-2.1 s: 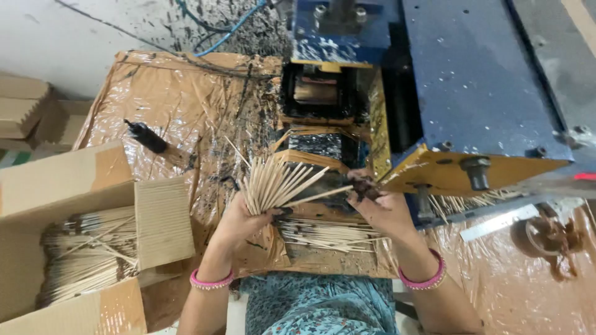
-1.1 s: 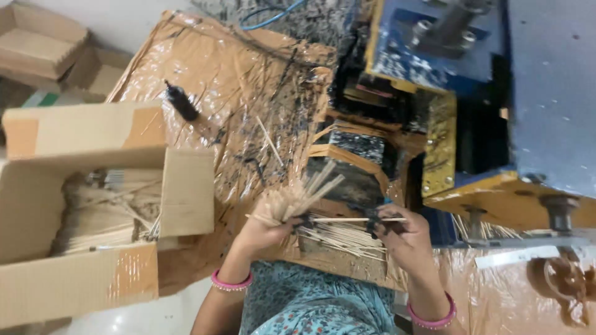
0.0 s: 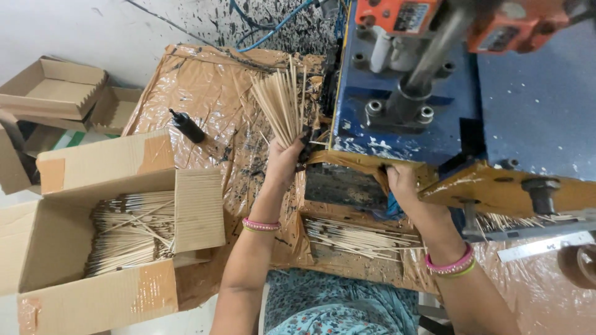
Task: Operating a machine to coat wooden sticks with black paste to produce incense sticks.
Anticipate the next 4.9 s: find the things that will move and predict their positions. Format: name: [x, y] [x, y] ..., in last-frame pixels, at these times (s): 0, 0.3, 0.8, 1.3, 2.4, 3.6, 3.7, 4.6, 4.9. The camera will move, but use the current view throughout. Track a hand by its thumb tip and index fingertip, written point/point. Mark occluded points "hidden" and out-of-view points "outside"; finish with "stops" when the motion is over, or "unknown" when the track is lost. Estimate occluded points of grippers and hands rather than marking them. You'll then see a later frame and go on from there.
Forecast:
bundle of wooden sticks: [281, 107] [243, 170] [306, 196] [286, 110] [296, 158] [260, 180] [316, 201] [293, 107] [277, 173]
single wooden stick: [319, 143] [391, 162] hidden hidden hidden hidden hidden hidden hidden
single wooden stick: hidden hidden [355, 217] [325, 145] hidden hidden hidden hidden hidden
single wooden stick: hidden hidden hidden hidden hidden hidden [364, 211] [324, 141] [390, 157]
left hand: [303, 140]/[304, 138] [273, 186]/[278, 186] [305, 219]/[313, 198] [305, 144]/[306, 141] [304, 186]/[308, 178] [289, 201]/[295, 194] [317, 224]/[328, 219] [311, 141]/[314, 138] [287, 188]/[291, 186]
right hand: [395, 173]/[393, 163] [451, 216]/[457, 226] [393, 226]/[393, 215] [394, 175]/[386, 159] [396, 199]/[395, 190] [493, 229]/[505, 223] [423, 232]/[429, 216] [403, 159]/[401, 149] [455, 201]/[455, 205]

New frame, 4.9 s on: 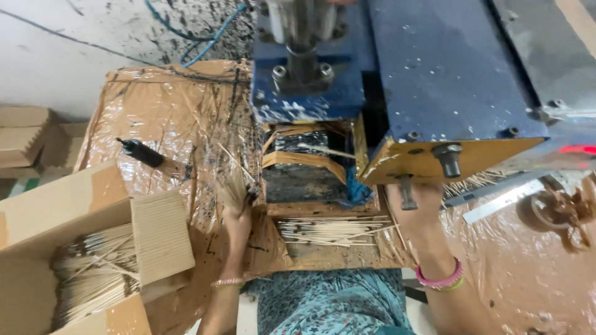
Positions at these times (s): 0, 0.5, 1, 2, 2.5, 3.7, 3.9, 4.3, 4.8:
bundle of wooden sticks: [233, 189] [292, 209] [223, 123] [302, 208] [232, 121] [257, 180] [220, 126] [232, 123] [201, 234]
single wooden stick: hidden [318, 214] [269, 151] hidden hidden hidden hidden hidden hidden
single wooden stick: hidden hidden hidden [342, 214] [284, 151] hidden hidden hidden hidden
single wooden stick: hidden hidden hidden hidden hidden [310, 193] [288, 153] [272, 151] hidden
left hand: [246, 201]/[250, 199] [280, 231]/[279, 227] [250, 153]/[252, 151] [291, 225]/[301, 213] [256, 152]/[258, 147] [263, 208]/[272, 194] [246, 154]/[252, 152] [258, 151]/[260, 149] [228, 237]/[230, 239]
right hand: [394, 179]/[395, 183] [344, 214]/[337, 205] [347, 163]/[333, 150] [364, 216]/[362, 201] [347, 161]/[342, 151] [356, 187]/[350, 179] [342, 156]/[344, 144] [343, 156]/[344, 151] [445, 184]/[447, 178]

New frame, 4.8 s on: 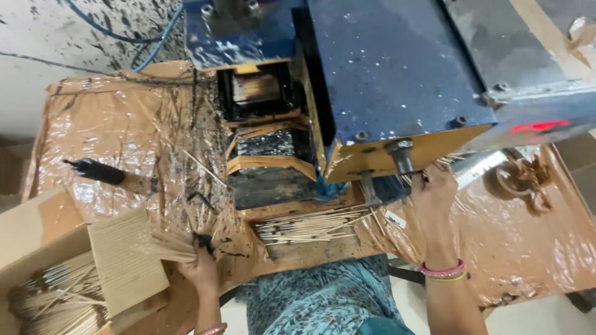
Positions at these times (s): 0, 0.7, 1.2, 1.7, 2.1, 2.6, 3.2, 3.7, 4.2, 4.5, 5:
bundle of wooden sticks: [172, 245] [176, 119] [177, 137] [232, 214] [172, 135] [186, 121] [205, 214] [183, 119] [187, 130] [170, 233] [237, 177]
single wooden stick: hidden hidden hidden [273, 203] [254, 159] [243, 146] hidden hidden hidden hidden hidden
single wooden stick: hidden hidden hidden hidden hidden hidden [256, 192] [256, 143] [252, 141] hidden hidden
left hand: [203, 244]/[205, 246] [212, 149]/[216, 151] [214, 153]/[217, 150] [247, 226]/[249, 231] [207, 160]/[212, 156] [218, 145]/[221, 145] [236, 223]/[240, 220] [212, 149]/[216, 145] [219, 150]/[224, 152] [197, 234]/[200, 229] [244, 202]/[249, 195]
right hand: [416, 172]/[417, 166] [289, 148]/[279, 141] [312, 155]/[307, 144] [367, 204]/[368, 182] [301, 161]/[296, 157] [317, 151]/[313, 147] [386, 197]/[389, 175] [304, 146]/[294, 141] [317, 144]/[319, 143] [408, 170]/[411, 161] [327, 184]/[322, 179]

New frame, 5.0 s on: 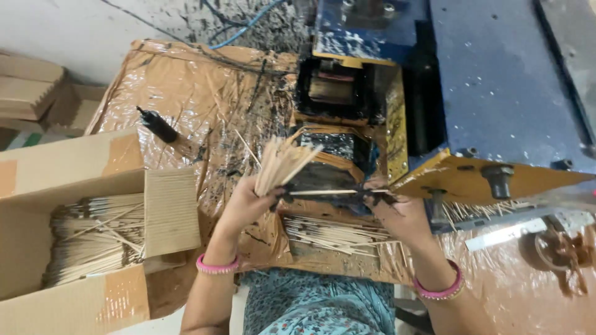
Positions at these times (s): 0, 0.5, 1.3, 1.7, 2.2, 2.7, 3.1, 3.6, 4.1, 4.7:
bundle of wooden sticks: [279, 166] [250, 95] [294, 198] [231, 97] [247, 96] [194, 207] [259, 159] [252, 86] [210, 159] [252, 107]
single wooden stick: [328, 192] [290, 134] hidden hidden hidden hidden hidden hidden hidden hidden
single wooden stick: hidden hidden [335, 201] [295, 136] [298, 133] hidden hidden hidden hidden hidden
single wooden stick: hidden hidden hidden hidden hidden hidden [313, 182] [290, 127] hidden hidden
left hand: [280, 192]/[286, 186] [272, 127]/[275, 129] [295, 214]/[306, 196] [252, 131]/[256, 132] [272, 128]/[273, 130] [221, 215]/[225, 213] [261, 186]/[268, 184] [270, 122]/[271, 127] [237, 180]/[243, 179] [262, 143]/[267, 143]
right hand: [366, 195]/[364, 188] [368, 162]/[363, 145] [390, 220]/[394, 204] [346, 154]/[335, 144] [361, 149]/[362, 148] [455, 212]/[468, 196] [361, 184]/[359, 175] [358, 158]/[357, 148] [456, 196]/[459, 181] [348, 159]/[345, 147]

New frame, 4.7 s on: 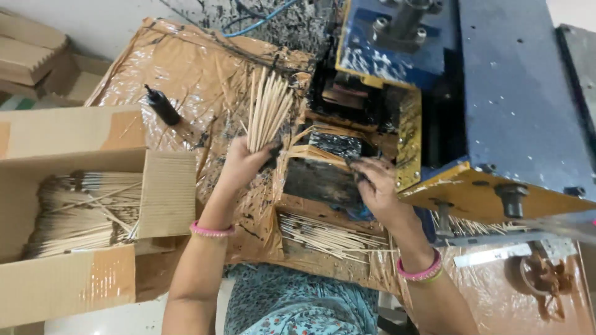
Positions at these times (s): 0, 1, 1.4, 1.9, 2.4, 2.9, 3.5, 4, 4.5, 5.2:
bundle of wooden sticks: [266, 112] [220, 160] [300, 166] [275, 87] [237, 184] [311, 193] [275, 90] [209, 193] [292, 157] [272, 93]
single wooden stick: hidden hidden [334, 201] [303, 136] [380, 149] hidden hidden hidden hidden hidden
single wooden stick: hidden hidden hidden hidden hidden [338, 205] [306, 133] hidden hidden hidden
single wooden stick: hidden hidden hidden hidden hidden hidden hidden hidden [338, 188] [327, 137]
left hand: [272, 149]/[277, 149] [243, 183]/[245, 180] [291, 202]/[300, 195] [287, 125]/[291, 126] [245, 202]/[245, 188] [297, 211]/[296, 212] [290, 125]/[288, 133] [228, 207]/[230, 201] [283, 186]/[293, 180] [290, 123]/[290, 134]
right hand: [357, 175]/[356, 164] [464, 230]/[470, 218] [374, 211]/[370, 203] [367, 176]/[366, 170] [434, 211]/[435, 213] [367, 214]/[370, 202] [371, 171]/[368, 163] [450, 220]/[454, 223] [379, 196]/[378, 185] [370, 160]/[367, 150]

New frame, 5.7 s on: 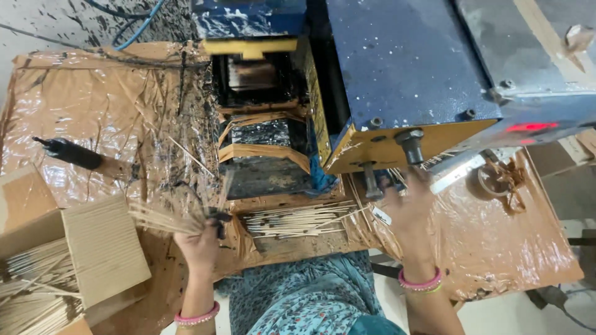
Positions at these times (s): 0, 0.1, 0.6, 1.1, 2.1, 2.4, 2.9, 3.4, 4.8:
bundle of wooden sticks: [170, 219] [249, 206] [168, 92] [173, 135] [165, 98] [172, 98] [144, 187] [233, 177] [182, 220]
single wooden stick: [225, 189] [286, 198] [239, 130] [230, 143] hidden hidden hidden hidden hidden
single wooden stick: hidden hidden hidden hidden [240, 133] [228, 130] hidden hidden hidden
single wooden stick: hidden hidden hidden hidden hidden hidden hidden [277, 185] [327, 177]
left hand: [213, 219]/[210, 225] [247, 224]/[250, 226] [196, 127]/[200, 136] [195, 156]/[203, 151] [200, 136]/[202, 140] [206, 131]/[208, 139] [176, 199]/[179, 206] [229, 203]/[235, 200] [217, 214]/[214, 219]
right hand: [389, 181]/[400, 169] [334, 204]/[332, 185] [290, 134]/[276, 127] [305, 146]/[296, 135] [289, 137]/[273, 131] [306, 145]/[303, 135] [400, 166]/[403, 160] [313, 180]/[308, 172] [357, 197]/[357, 184]

